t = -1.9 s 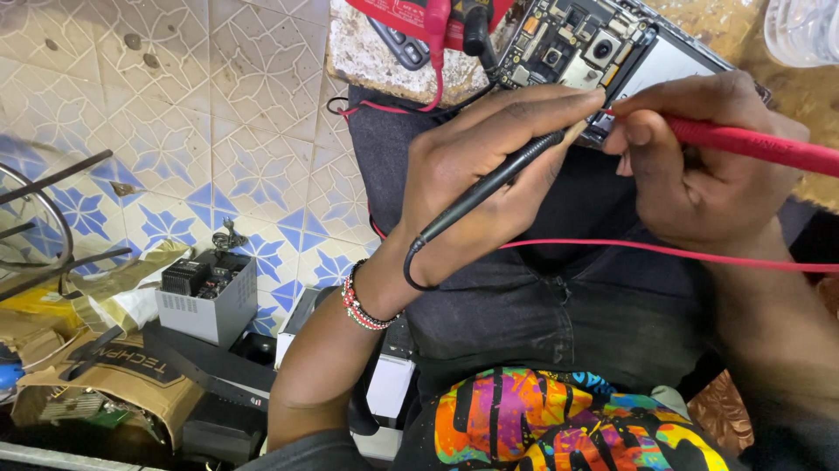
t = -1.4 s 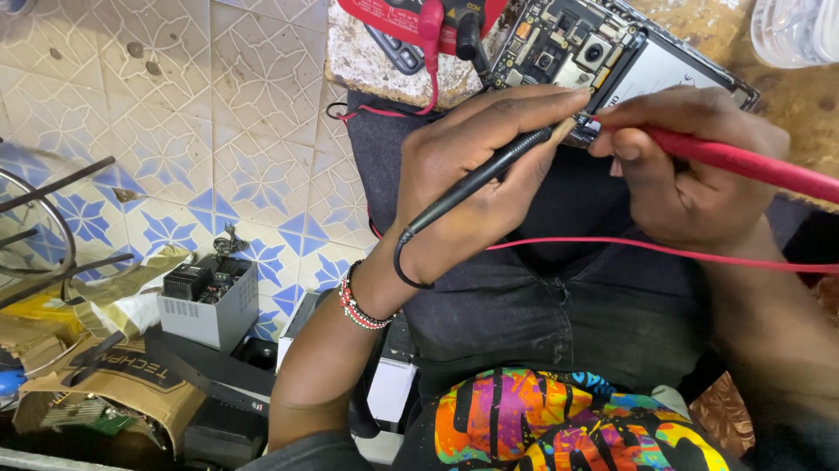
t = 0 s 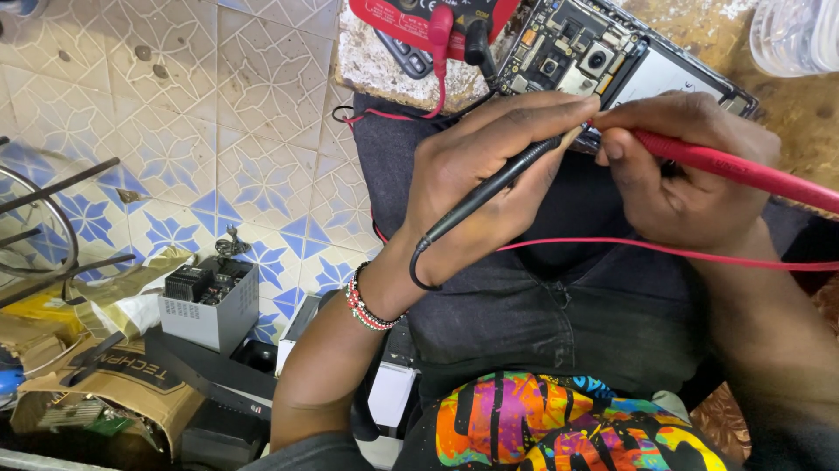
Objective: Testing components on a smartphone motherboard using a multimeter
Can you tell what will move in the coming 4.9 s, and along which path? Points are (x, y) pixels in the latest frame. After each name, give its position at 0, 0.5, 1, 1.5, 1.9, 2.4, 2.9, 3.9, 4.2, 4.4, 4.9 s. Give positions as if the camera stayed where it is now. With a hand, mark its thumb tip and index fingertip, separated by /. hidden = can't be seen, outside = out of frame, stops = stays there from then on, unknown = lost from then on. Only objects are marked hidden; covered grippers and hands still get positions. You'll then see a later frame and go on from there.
red multimeter probe: (728, 164) (725, 165) (726, 164) (723, 163) (727, 153) (721, 169) (723, 159) (734, 148) (742, 156) stops
right hand: (613, 128)/(607, 113) (612, 128)/(607, 113) (615, 129)/(609, 113) (612, 128)/(609, 113) (641, 123)/(629, 114) (618, 128)/(612, 122) (620, 123)/(617, 122) (624, 117)/(623, 110) (620, 127)/(617, 112) (624, 122)/(616, 110) (626, 121)/(620, 109)

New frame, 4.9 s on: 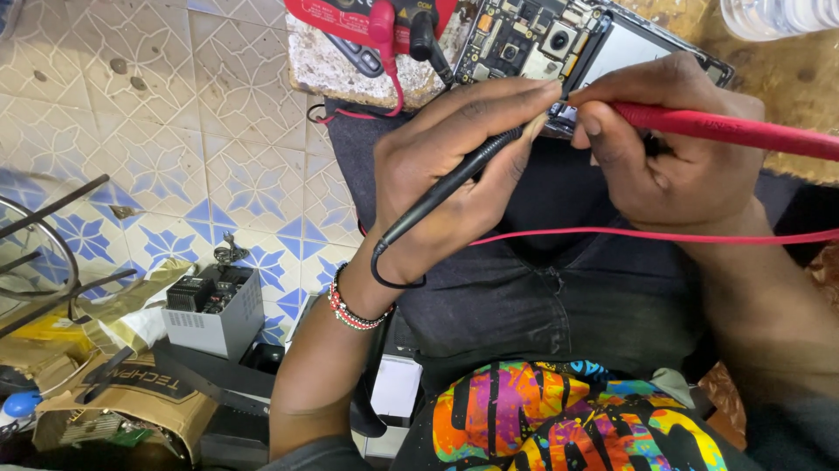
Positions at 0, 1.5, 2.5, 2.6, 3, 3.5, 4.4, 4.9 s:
red multimeter probe: (714, 128) (709, 125) (702, 120) (704, 121) (706, 151) (673, 178) (619, 159) (622, 165)
left hand: (534, 120)/(553, 96) (532, 119)/(553, 99) (529, 121)/(551, 101) (531, 121)/(553, 102) (530, 121)/(555, 102) (527, 118)/(549, 98) (521, 117)/(538, 98) (515, 119)/(536, 98)
right hand: (590, 105)/(585, 92) (588, 110)/(587, 97) (591, 103)/(588, 90) (591, 103)/(588, 90) (577, 120)/(574, 106) (617, 144)/(635, 135) (570, 181)/(567, 122) (577, 186)/(571, 126)

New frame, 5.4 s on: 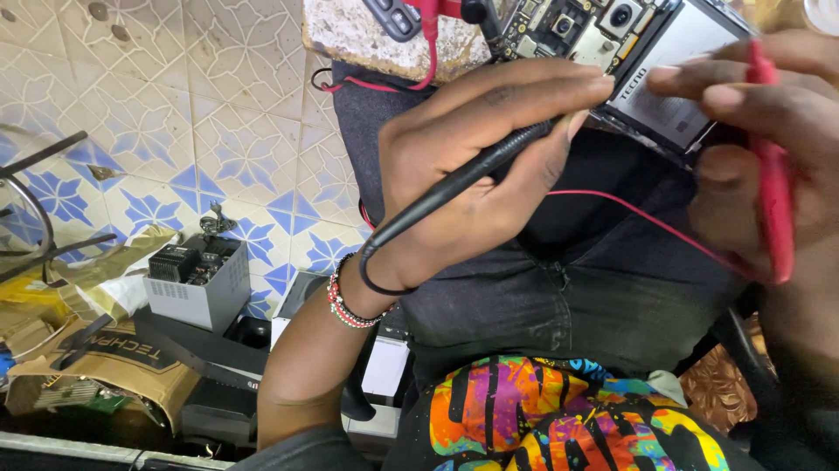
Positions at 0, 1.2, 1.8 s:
black multimeter probe: (459, 179) (535, 203) (599, 247)
red multimeter probe: (770, 160) (816, 286) (651, 334)
left hand: (576, 112)/(600, 88) (586, 213)/(587, 204) (571, 238)/(632, 225)
right hand: (721, 157)/(712, 99) (788, 204)/(786, 212) (636, 290)/(625, 255)

